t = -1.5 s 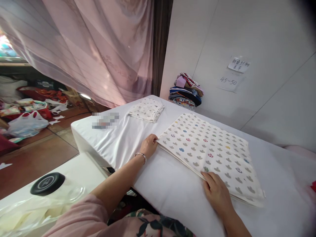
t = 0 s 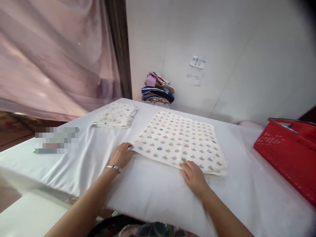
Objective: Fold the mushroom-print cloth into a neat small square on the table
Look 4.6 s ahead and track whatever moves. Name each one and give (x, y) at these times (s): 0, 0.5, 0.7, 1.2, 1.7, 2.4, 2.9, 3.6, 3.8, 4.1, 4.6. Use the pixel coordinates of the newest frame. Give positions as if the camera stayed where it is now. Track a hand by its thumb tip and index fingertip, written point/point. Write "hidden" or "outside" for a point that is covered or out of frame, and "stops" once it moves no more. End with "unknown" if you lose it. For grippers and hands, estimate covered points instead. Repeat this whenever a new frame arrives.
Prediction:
white mushroom-print cloth: (181, 139) (176, 136) (174, 136) stops
left hand: (132, 150)/(132, 147) (180, 167)/(183, 166) stops
right hand: (185, 170)/(180, 168) (197, 175)/(192, 169) (218, 180)/(213, 173) (227, 167)/(228, 175) (225, 162)/(228, 165) (227, 159)/(227, 160) (226, 170)/(229, 170) (224, 169)/(228, 173) (223, 157)/(227, 163) (221, 158)/(224, 162) (223, 172)/(227, 176)

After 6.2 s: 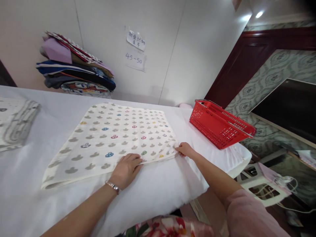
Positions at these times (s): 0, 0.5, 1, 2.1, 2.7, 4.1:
right hand: (175, 149)/(178, 151) (177, 149)/(180, 149) (177, 149)/(179, 148) (178, 146)/(181, 143) stops

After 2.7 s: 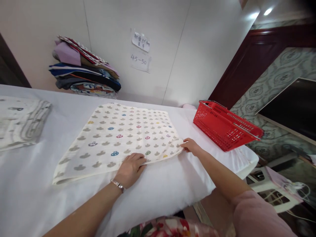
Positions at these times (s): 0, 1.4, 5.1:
white mushroom-print cloth: (128, 134) (128, 134) (145, 131)
left hand: (144, 164)/(147, 162) (141, 165)/(147, 162) (74, 174)/(72, 165)
right hand: (180, 145)/(183, 142) (183, 145)/(183, 142) (165, 166)/(157, 158)

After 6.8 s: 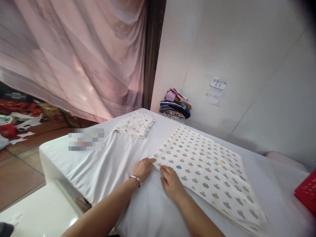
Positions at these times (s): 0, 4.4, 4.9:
white mushroom-print cloth: (202, 162) (189, 168) (192, 166)
right hand: (164, 179)/(158, 169) (239, 156)/(239, 156) (212, 147)/(213, 144)

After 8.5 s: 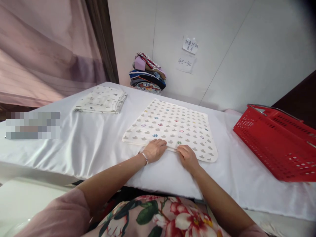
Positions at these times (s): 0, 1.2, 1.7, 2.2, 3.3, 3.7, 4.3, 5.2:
right hand: (181, 152)/(176, 151) (181, 150)/(176, 148) (179, 151)/(175, 145) (177, 150)/(174, 146) (177, 151)/(174, 149) (179, 147)/(176, 145) (177, 151)/(173, 147) (177, 151)/(173, 148)

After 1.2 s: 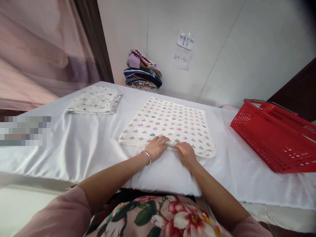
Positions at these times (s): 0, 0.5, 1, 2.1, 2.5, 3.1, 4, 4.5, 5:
right hand: (179, 148)/(174, 147) (176, 149)/(173, 143) (175, 149)/(171, 145) (175, 150)/(172, 148) (177, 146)/(173, 144) (175, 150)/(171, 146) (175, 149)/(171, 147) (206, 155)/(199, 149) (218, 151)/(215, 150)

